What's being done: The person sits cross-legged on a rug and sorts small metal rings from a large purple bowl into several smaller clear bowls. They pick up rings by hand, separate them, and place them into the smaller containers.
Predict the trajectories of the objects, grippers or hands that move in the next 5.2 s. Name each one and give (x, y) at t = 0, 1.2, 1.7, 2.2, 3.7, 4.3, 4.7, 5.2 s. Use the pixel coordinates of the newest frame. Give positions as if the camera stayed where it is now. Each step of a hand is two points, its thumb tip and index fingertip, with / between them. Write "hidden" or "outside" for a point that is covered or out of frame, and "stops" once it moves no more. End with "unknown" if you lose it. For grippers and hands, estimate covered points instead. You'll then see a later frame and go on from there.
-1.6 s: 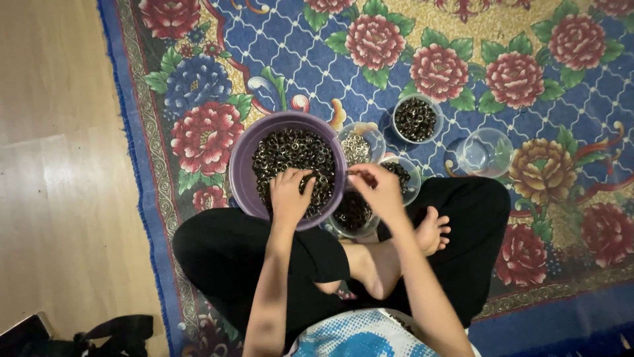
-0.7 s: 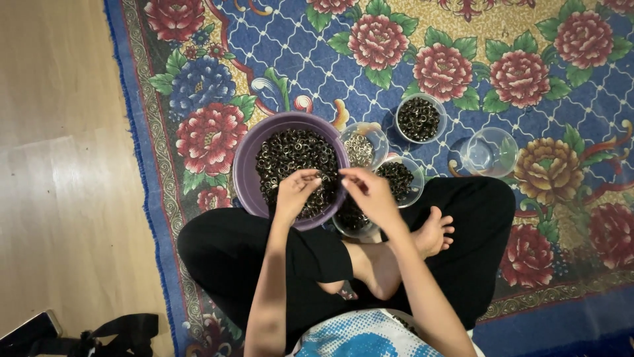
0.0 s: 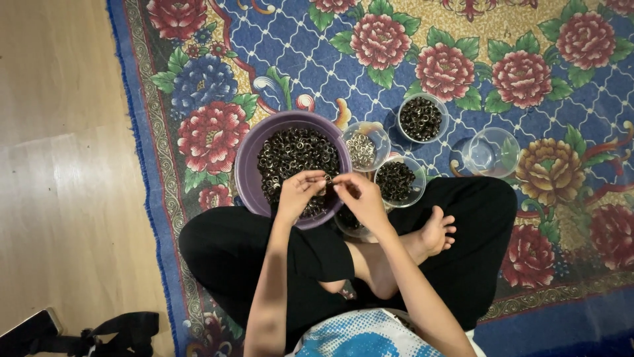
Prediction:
small dark metal ring: (329, 180) (327, 187) (364, 203) hidden hidden hidden hidden hidden
left hand: (326, 184)/(324, 172) (322, 183)/(320, 166) (320, 182)/(316, 165) (318, 178)/(318, 165) (337, 189)/(337, 181) (308, 188)/(308, 190) (315, 180)/(315, 173) (322, 191)/(320, 175)
right hand: (336, 187)/(333, 180) (332, 192)/(331, 185) (366, 207)/(366, 205) (377, 200)/(370, 198) (379, 194)/(382, 194) (357, 189)/(354, 182) (330, 185)/(327, 171) (333, 187)/(336, 181)

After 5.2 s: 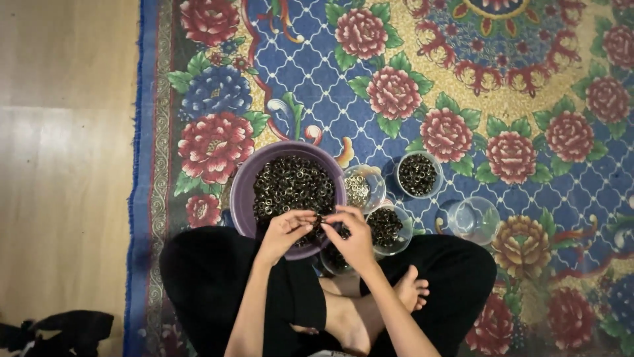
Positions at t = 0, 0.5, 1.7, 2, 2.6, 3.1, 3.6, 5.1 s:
small dark metal ring: (320, 219) (349, 243) hidden hidden hidden hidden hidden hidden
small dark metal ring: hidden hidden (305, 223) (310, 230) (329, 248) hidden hidden hidden
left hand: (313, 227)/(315, 211) (319, 234)/(317, 220) (306, 226)/(305, 223) (309, 230)/(308, 227) (291, 215)/(296, 210) (286, 216)/(295, 207) (294, 222)/(292, 198) (295, 218)/(300, 211)
right hand: (324, 226)/(328, 221) (350, 245)/(351, 241) (342, 248)/(340, 240) (312, 237)/(310, 226) (328, 255)/(331, 241) (299, 226)/(298, 220) (303, 228)/(301, 223) (336, 252)/(337, 244)

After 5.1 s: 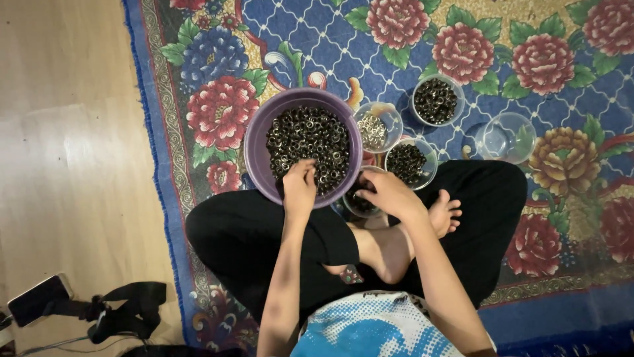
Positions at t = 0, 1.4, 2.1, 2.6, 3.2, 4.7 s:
small dark metal ring: hidden (323, 169) (337, 166) (388, 173) hidden hidden
left hand: (311, 169)/(315, 162) (324, 170)/(323, 163) (328, 174)/(326, 163) (358, 193)/(358, 184) (312, 174)/(312, 172) (322, 163)/(321, 163)
right hand: (358, 194)/(358, 186) (342, 185)/(340, 184) (344, 165)/(343, 162) (389, 176)/(393, 176) (371, 167)/(369, 163) (365, 194)/(366, 180)

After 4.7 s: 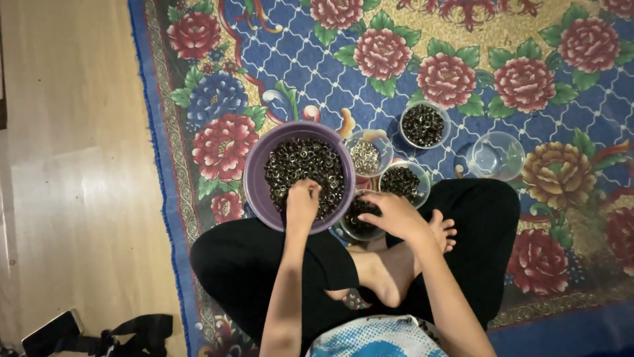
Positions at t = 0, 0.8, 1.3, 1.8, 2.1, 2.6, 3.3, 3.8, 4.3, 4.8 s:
small dark metal ring: hidden (312, 191) (322, 191) (346, 189) (358, 196) hidden hidden hidden hidden hidden
left hand: (319, 189)/(318, 190) (314, 197)/(311, 187) (319, 191)/(322, 187) (337, 194)/(341, 183) (332, 197)/(333, 184) (348, 214)/(345, 192) (347, 206)/(343, 182) (323, 191)/(316, 179) (322, 188)/(323, 183) (323, 186)/(324, 180)
right hand: (360, 217)/(361, 203) (359, 217)/(354, 205) (351, 204)/(345, 190) (351, 192)/(347, 189) (360, 200)/(360, 200) (348, 214)/(343, 205) (372, 200)/(375, 184) (360, 216)/(358, 201) (354, 207)/(349, 197) (326, 200)/(327, 183)

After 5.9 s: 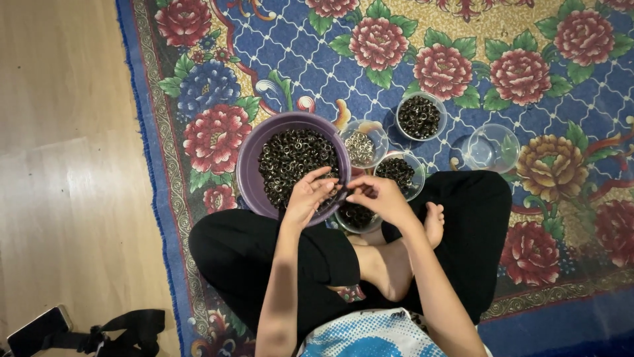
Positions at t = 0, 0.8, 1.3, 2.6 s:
left hand: (332, 185)/(328, 168) (334, 182)/(335, 171) (319, 187)/(312, 180) (337, 181)/(340, 184)
right hand: (347, 201)/(346, 188) (340, 196)/(340, 179) (382, 169)/(379, 163) (351, 203)/(354, 193)

